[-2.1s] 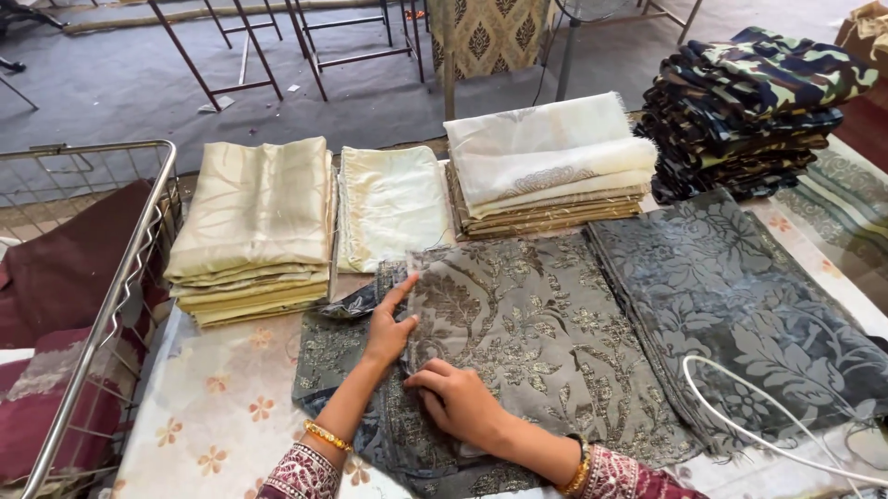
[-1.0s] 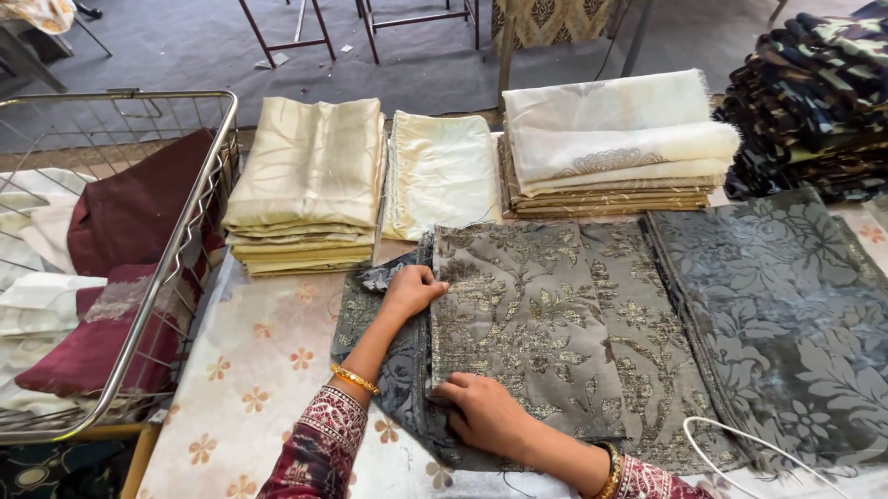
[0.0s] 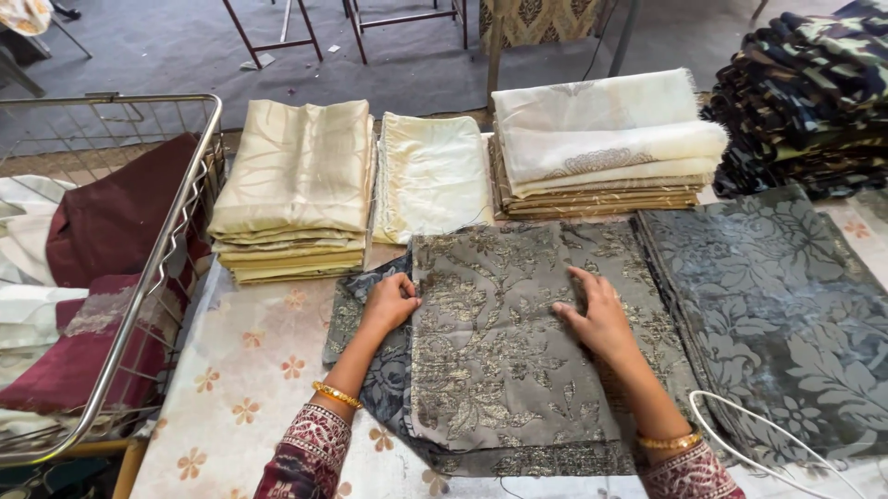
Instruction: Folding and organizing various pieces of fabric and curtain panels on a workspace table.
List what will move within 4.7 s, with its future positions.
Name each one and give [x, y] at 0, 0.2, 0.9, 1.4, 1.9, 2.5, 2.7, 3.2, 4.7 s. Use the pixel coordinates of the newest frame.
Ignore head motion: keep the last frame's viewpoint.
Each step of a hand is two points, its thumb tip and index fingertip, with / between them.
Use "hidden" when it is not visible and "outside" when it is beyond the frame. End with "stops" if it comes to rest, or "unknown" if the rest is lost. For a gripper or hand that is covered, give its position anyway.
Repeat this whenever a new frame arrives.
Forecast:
grey-gold brocade fabric panels: [499, 337] [506, 332] [566, 314] [569, 318] [568, 326] [591, 316] [628, 315] outside outside
blue-grey floral fabric stack: [774, 319] [774, 319] [774, 319] [774, 319] [774, 319] [774, 319] [774, 319] hidden [686, 239]
left hand: [419, 301]/[410, 296] [421, 297]/[409, 286] [522, 348]/[527, 304] [476, 317]/[456, 275] [465, 306]/[438, 271] [477, 318]/[447, 256] [488, 329]/[489, 273] [706, 312]/[688, 242] [680, 302]/[664, 268]
right hand: [553, 308]/[566, 273] [555, 313]/[568, 264] [541, 356]/[541, 300] [598, 323]/[608, 283] [604, 316]/[623, 274] [601, 344]/[607, 282] [615, 327]/[622, 270] [872, 296]/outside [793, 313]/[779, 276]

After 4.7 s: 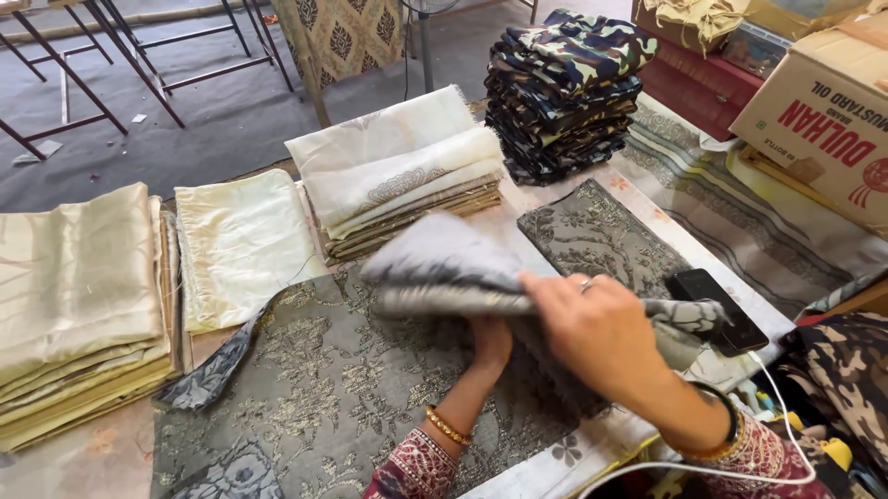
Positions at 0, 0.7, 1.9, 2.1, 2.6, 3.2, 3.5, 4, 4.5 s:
grey-gold brocade fabric panels: [486, 298] [473, 377] [405, 363] stops
blue-grey floral fabric stack: [451, 263] [405, 398] stops
narrow folded grey brocade fabric: [604, 243] [604, 243] [609, 256] [613, 255] [602, 260] [508, 284] [498, 300] [489, 302] [476, 311]
black phone with white cable: [719, 312] [719, 312] [719, 312] [719, 312] [719, 312] [719, 312] [652, 283] [665, 282] [670, 285]
left hand: [514, 297]/[492, 271] [464, 273]/[418, 227] [369, 300]/[343, 270] [449, 337]/[443, 297] [483, 374]/[484, 325] [430, 312]/[423, 284] [426, 316]/[387, 280] [426, 320]/[427, 290] [393, 319]/[379, 291]
right hand: [556, 298]/[536, 270] [552, 281]/[548, 252] [559, 263]/[570, 244] [567, 273]/[576, 243] [601, 228]/[600, 216] [492, 287]/[482, 274] [608, 262]/[605, 223] [652, 295]/[666, 253] [531, 291]/[533, 263]

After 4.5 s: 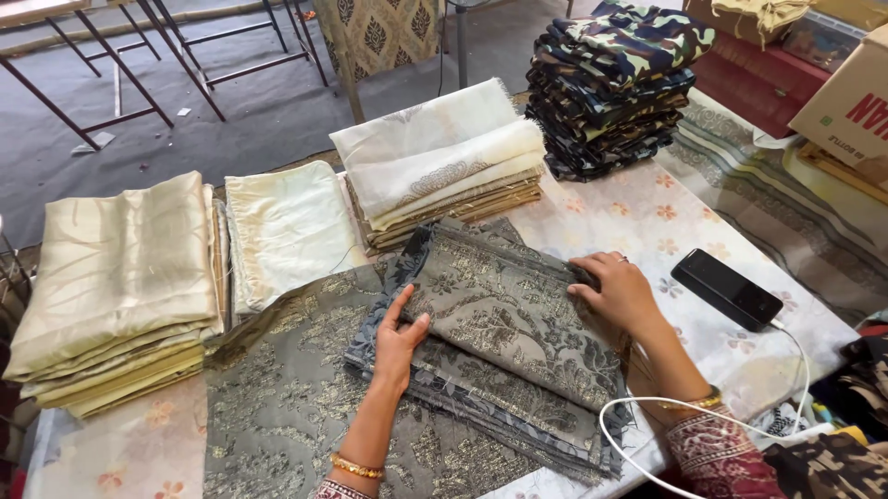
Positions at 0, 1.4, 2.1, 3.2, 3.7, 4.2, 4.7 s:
grey-gold brocade fabric panels: [479, 377] [479, 377] [479, 377] [479, 377] [497, 341] [479, 342] [506, 308]
narrow folded grey brocade fabric: [516, 312] [497, 329] [505, 313] [214, 480] outside stops
left hand: [429, 315]/[414, 287] [408, 340]/[393, 308] [450, 349]/[410, 318] [155, 479]/[119, 447] [252, 446]/[229, 402] [439, 397]/[438, 356] [432, 303]/[415, 245]
right hand: [569, 292]/[572, 263] [544, 309]/[552, 297] [544, 293]/[555, 265] [305, 462]/[310, 434] [505, 269]/[516, 239] [510, 267]/[516, 247] [554, 277]/[540, 263]

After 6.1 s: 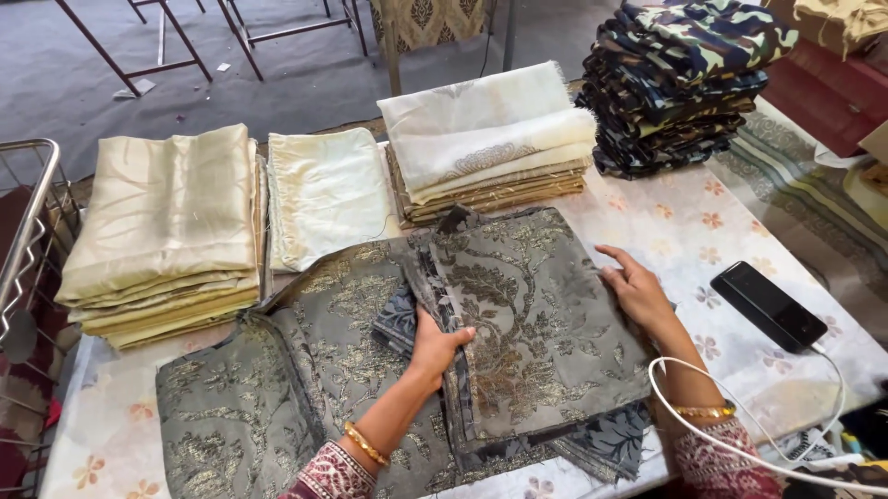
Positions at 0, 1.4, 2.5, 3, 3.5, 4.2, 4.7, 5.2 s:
grey-gold brocade fabric panels: [534, 326] [225, 391] [281, 422] [280, 417] [278, 422] [214, 459] stops
blue-grey floral fabric stack: [583, 441] [521, 331] [501, 327] [512, 323] [553, 215] [530, 275] outside outside
curved grey brocade fabric sheet: [361, 347] [361, 347] [361, 347] [361, 347] [421, 302] [469, 362] outside outside
left hand: [472, 331]/[439, 290] [180, 367]/[162, 327] [201, 456]/[181, 443] [201, 449]/[185, 452] [197, 445]/[151, 435] [463, 223]/[468, 201] outside outside
right hand: [602, 270]/[599, 250] [541, 272]/[554, 246] [541, 265]/[557, 232] [549, 258]/[562, 232] [683, 151]/[689, 143] [629, 83]/[639, 84] outside unknown

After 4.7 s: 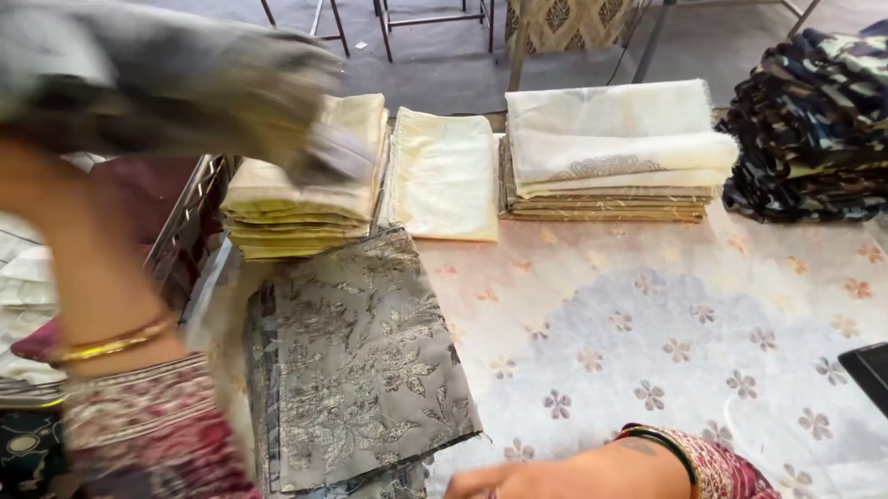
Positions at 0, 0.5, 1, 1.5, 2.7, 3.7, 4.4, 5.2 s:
grey-gold brocade fabric panels: [364, 360] [364, 360] [369, 367] [496, 344] [564, 338] [607, 326] [585, 334] [584, 335]
blue-grey floral fabric stack: [153, 97] [92, 295] [94, 312] [94, 312] [94, 312] hidden hidden hidden
curved grey brocade fabric sheet: [208, 69] [98, 267] [79, 274] [79, 274] [79, 274] hidden hidden hidden
left hand: [118, 220]/[136, 219] [100, 322]/[48, 289] [291, 353]/[283, 262] [367, 372]/[384, 301] [461, 342]/[452, 304] [426, 297]/[427, 270] [403, 393]/[414, 368] [425, 408]/[430, 398]

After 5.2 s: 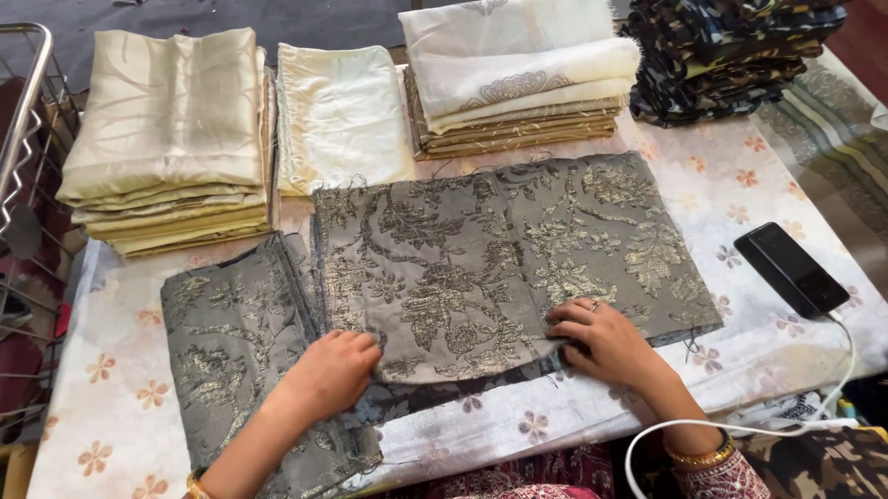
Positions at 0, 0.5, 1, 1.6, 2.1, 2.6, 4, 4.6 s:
left hand: [363, 371]/[368, 360] [371, 354]/[371, 315] [344, 358]/[359, 344] [345, 348]/[336, 337] [341, 396]/[358, 387] [331, 397]/[355, 393] [364, 313]/[369, 305] [355, 308]/[360, 302]
right hand: [565, 351]/[551, 332] [563, 311]/[561, 306] [566, 323]/[569, 316] [599, 310]/[594, 300] [629, 331]/[616, 321] [644, 318]/[632, 323] [417, 318]/[419, 289] [414, 318]/[419, 287]

